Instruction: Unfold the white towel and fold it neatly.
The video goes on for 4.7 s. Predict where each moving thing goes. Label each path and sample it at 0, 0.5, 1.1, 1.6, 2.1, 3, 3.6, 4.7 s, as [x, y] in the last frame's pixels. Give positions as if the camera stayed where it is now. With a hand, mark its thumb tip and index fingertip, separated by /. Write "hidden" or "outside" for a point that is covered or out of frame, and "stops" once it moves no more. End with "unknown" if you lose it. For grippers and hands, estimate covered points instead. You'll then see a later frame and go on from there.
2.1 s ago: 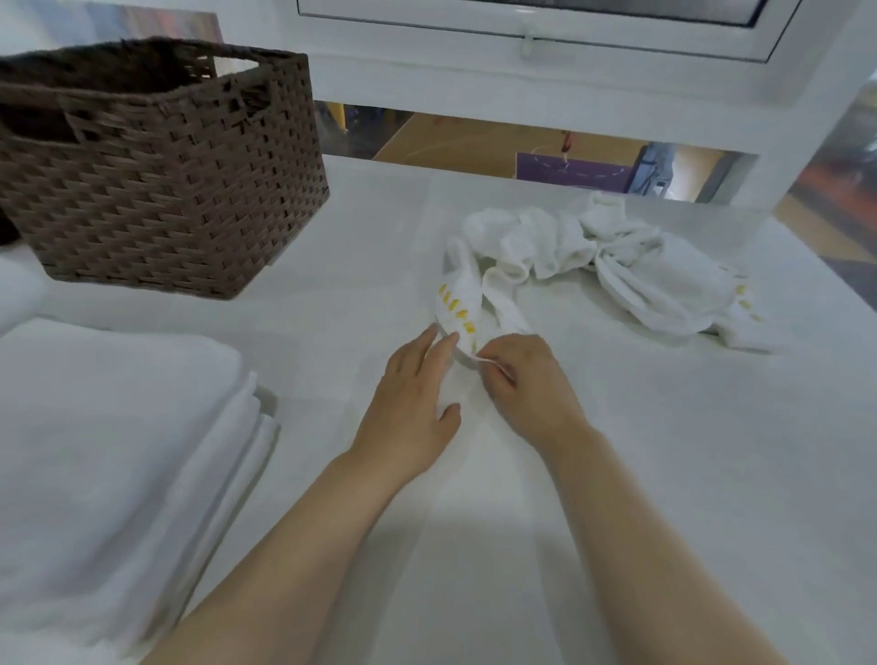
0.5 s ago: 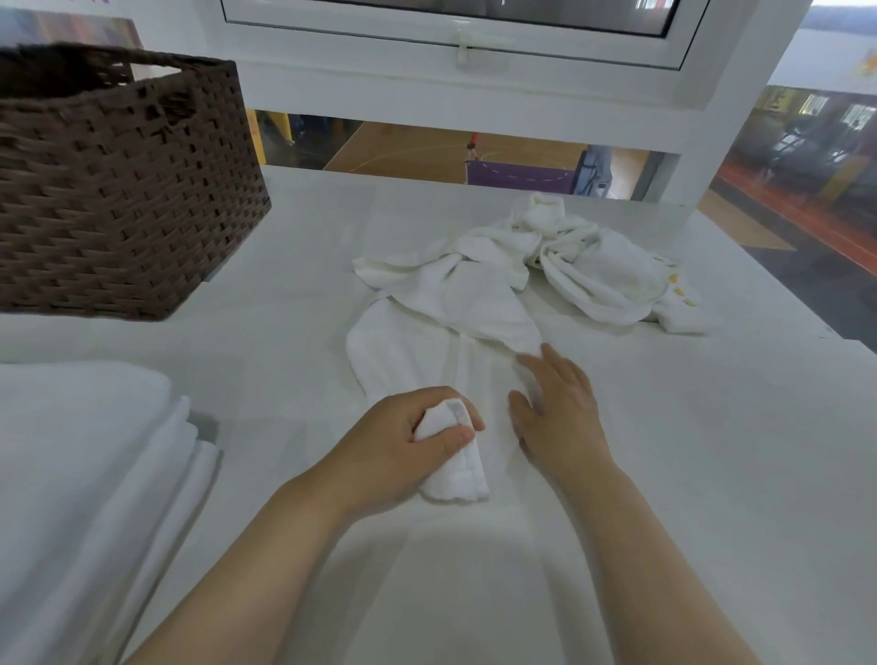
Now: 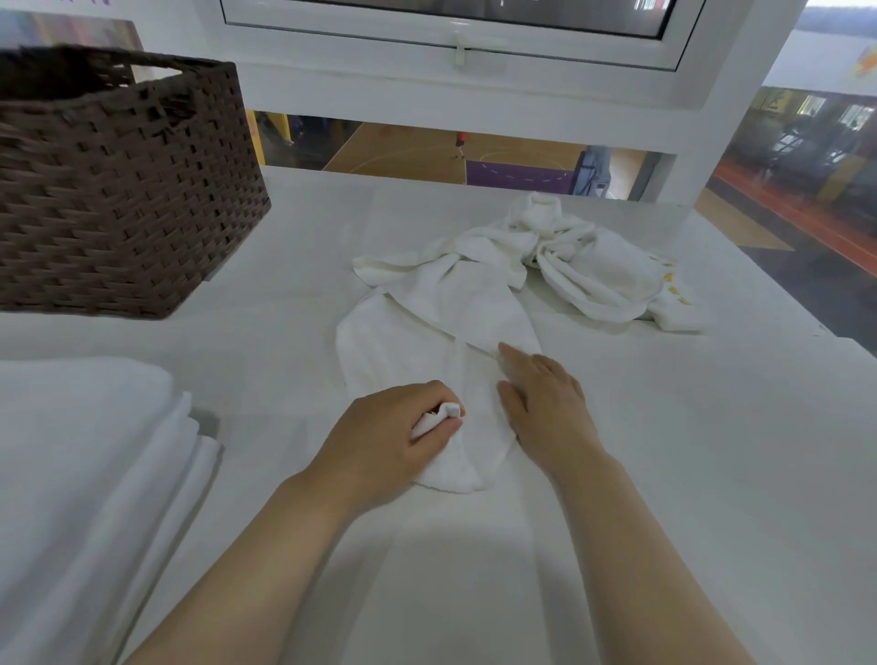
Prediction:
white towel with yellow lettering: [441, 350] [484, 383] [496, 391] [505, 417] [507, 425] [517, 423] [523, 422] [486, 394]
left hand: [455, 413]/[454, 420] [446, 411]/[452, 413] [448, 405]/[457, 413] [434, 411]/[429, 411] [436, 402]/[441, 403] [440, 391]/[441, 394] [444, 396]/[452, 372] [303, 194]/[261, 215]
right hand: [506, 384]/[500, 350] [569, 424]/[555, 416] [513, 377]/[504, 367] [616, 390]/[615, 373] [526, 369]/[513, 371] [479, 370]/[468, 376] [469, 389]/[444, 378] [768, 367]/[723, 349]

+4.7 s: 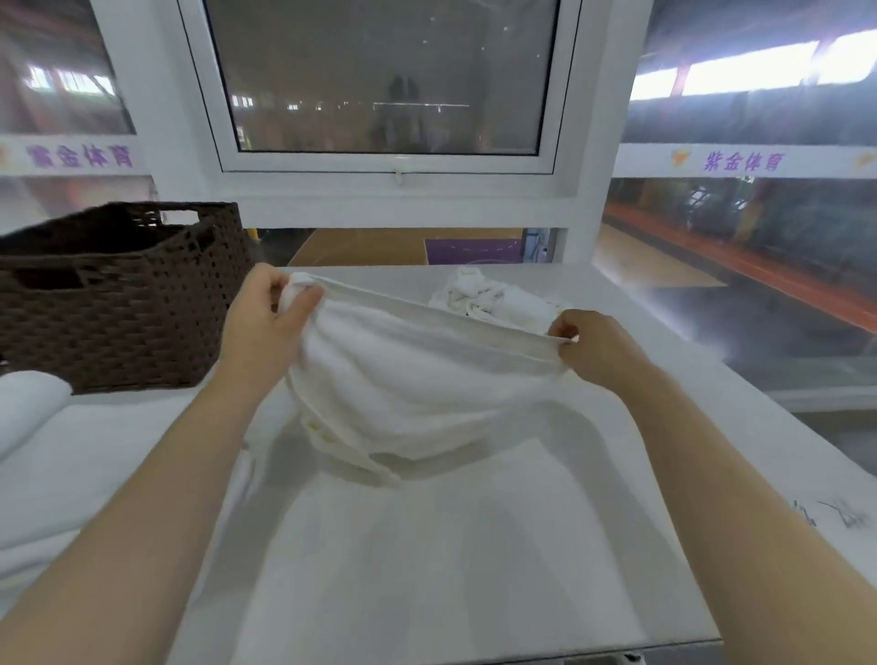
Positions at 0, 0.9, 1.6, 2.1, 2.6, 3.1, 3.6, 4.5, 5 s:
white towel with yellow lettering: [418, 377] [395, 343] [427, 399] [441, 393] [446, 428] [452, 455] [452, 460] [454, 452] [461, 441]
left hand: [316, 285]/[297, 296] [192, 136]/[199, 177] [236, 212]/[275, 234] [236, 214]/[273, 236] [319, 332]/[319, 346] [314, 454]/[322, 457] [317, 501]/[327, 501] [318, 506]/[354, 480] [339, 478]/[346, 468]
right hand: [574, 347]/[551, 341] [590, 221]/[626, 242] [647, 179]/[668, 192] [648, 202]/[614, 193] [565, 321]/[554, 322] [591, 438]/[578, 441] [590, 496]/[580, 497] [581, 479]/[579, 482] [593, 470]/[584, 472]

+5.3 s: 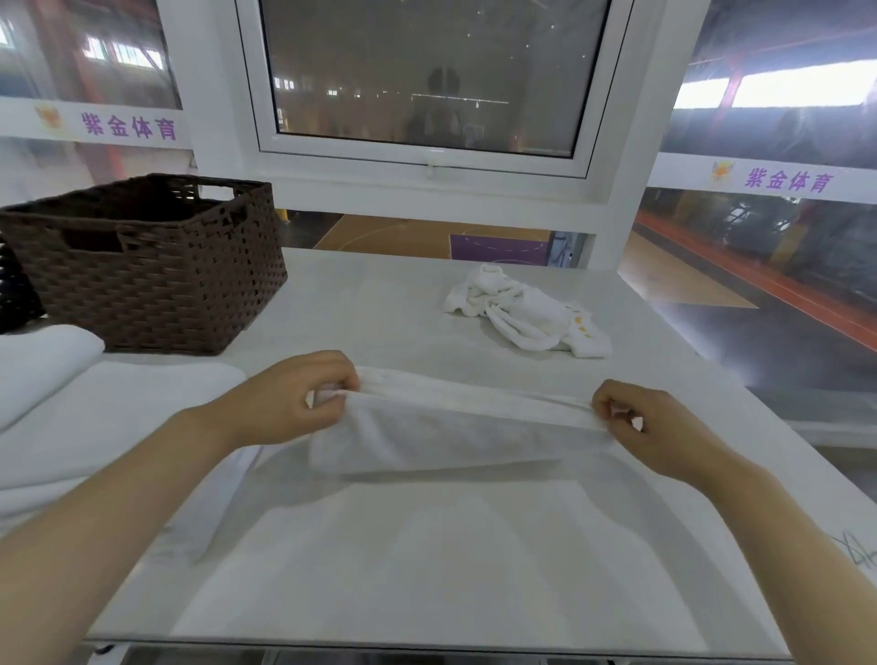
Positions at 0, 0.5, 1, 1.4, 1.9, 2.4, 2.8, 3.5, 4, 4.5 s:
white towel with yellow lettering: [463, 425] [463, 516] [469, 505] [461, 504] [461, 504] [451, 502] [434, 487] [351, 492] [341, 475] [332, 463]
left hand: [345, 399]/[351, 403] [353, 415]/[361, 414] [358, 423]/[353, 407] [401, 491]/[397, 442] [449, 493]/[442, 456] [577, 605]/[609, 582] [545, 483]/[547, 476] [271, 499]/[270, 496] [267, 478]/[267, 478] [266, 477]/[265, 480]
right hand: [622, 422]/[609, 423] [582, 439]/[587, 463] [577, 457]/[573, 444] [506, 497]/[511, 451] [608, 480]/[602, 455] [581, 480]/[602, 497] [552, 417]/[558, 418] [318, 429]/[320, 411] [309, 402]/[311, 386] [289, 407]/[285, 400]

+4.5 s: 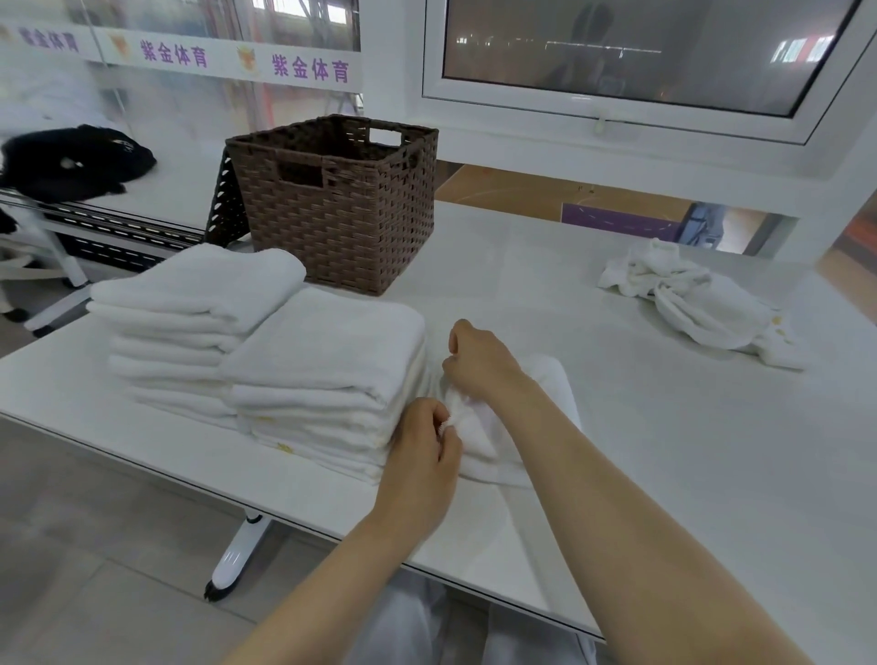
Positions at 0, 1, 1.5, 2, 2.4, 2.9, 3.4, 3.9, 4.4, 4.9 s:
white towel with yellow lettering: [500, 425] [498, 445] [494, 452] [492, 449] [467, 442] stops
white towel with yellow lettering: [715, 313] [715, 313] [715, 313] [715, 313] [715, 313] [715, 313] [717, 317] [714, 373] [728, 448] [706, 485]
left hand: [447, 426]/[451, 429] [453, 445]/[483, 449] [480, 434]/[473, 394] [489, 422]/[477, 389] [630, 456]/[614, 414] [643, 455]/[636, 414] [642, 452]/[634, 415] [647, 450]/[639, 391] [650, 432]/[670, 425] [639, 465]/[675, 463]
right hand: [462, 362]/[458, 353] [502, 426]/[501, 391] [518, 433]/[511, 401] [552, 430]/[549, 397] [676, 433]/[672, 411] [708, 373]/[724, 331] [701, 360]/[702, 354] [677, 449]/[682, 446] [729, 490]/[709, 491] [760, 501]/[760, 496]

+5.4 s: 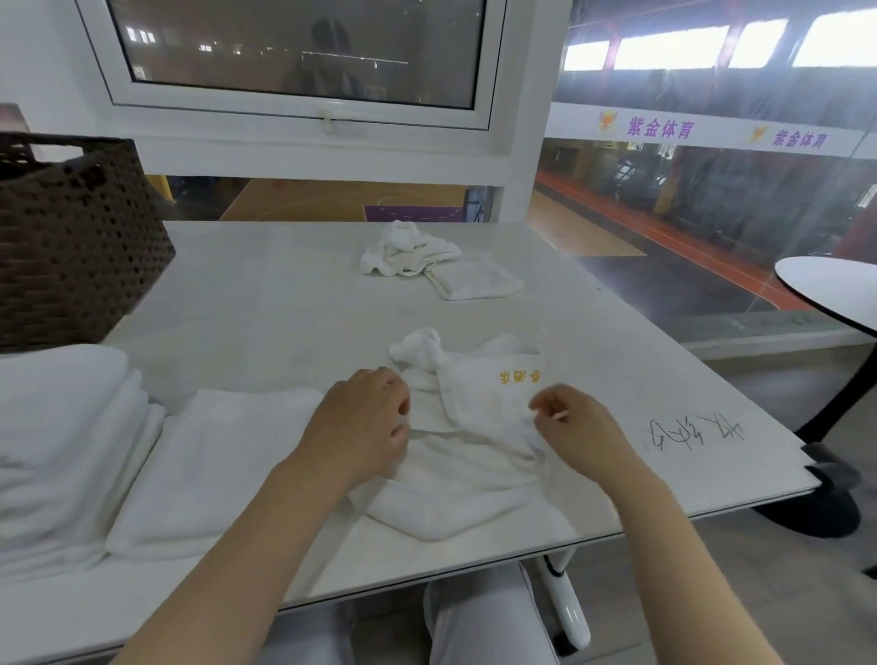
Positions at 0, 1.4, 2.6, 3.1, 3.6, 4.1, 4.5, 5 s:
white towel with yellow lettering: [455, 439] [439, 432] [436, 443] [426, 434] [430, 315] [428, 265] [437, 259] [466, 289]
left hand: [409, 417]/[402, 409] [412, 393]/[410, 406] [442, 412]/[456, 398] [426, 303]/[422, 302] [336, 136]/[326, 149] [265, 62]/[262, 80] [281, 54]/[279, 70] [273, 84]/[276, 103]
right hand: [541, 419]/[531, 412] [453, 394]/[455, 387] [453, 399]/[450, 388] [477, 432]/[488, 429] [541, 315]/[526, 309] [634, 178]/[614, 166] [650, 197]/[641, 217] [660, 85]/[696, 98]

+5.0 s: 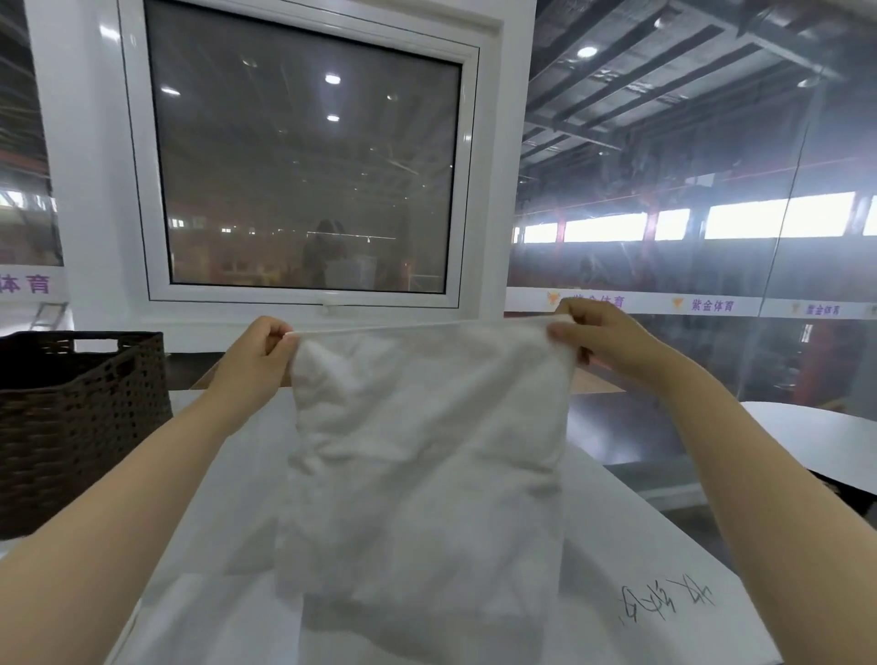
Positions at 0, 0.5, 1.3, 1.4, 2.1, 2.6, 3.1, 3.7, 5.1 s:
white towel with yellow lettering: [429, 473] [432, 468] [458, 584] [456, 612] [455, 574] [454, 586] [460, 592] [446, 592] [440, 597]
left hand: [292, 329]/[292, 338] [312, 368]/[317, 373] [335, 516]/[330, 533] [330, 569]/[324, 583] [355, 494]/[352, 505] [355, 519]/[344, 506] [352, 572]/[360, 552] [433, 569]/[434, 539] outside/[583, 653]
right hand: [548, 332]/[569, 343] [538, 362]/[529, 358] [596, 543]/[586, 549] [603, 588]/[615, 588] [549, 507]/[542, 513] [550, 524]/[566, 520] [579, 598]/[575, 582] [443, 572]/[444, 541] [541, 556]/[572, 562]

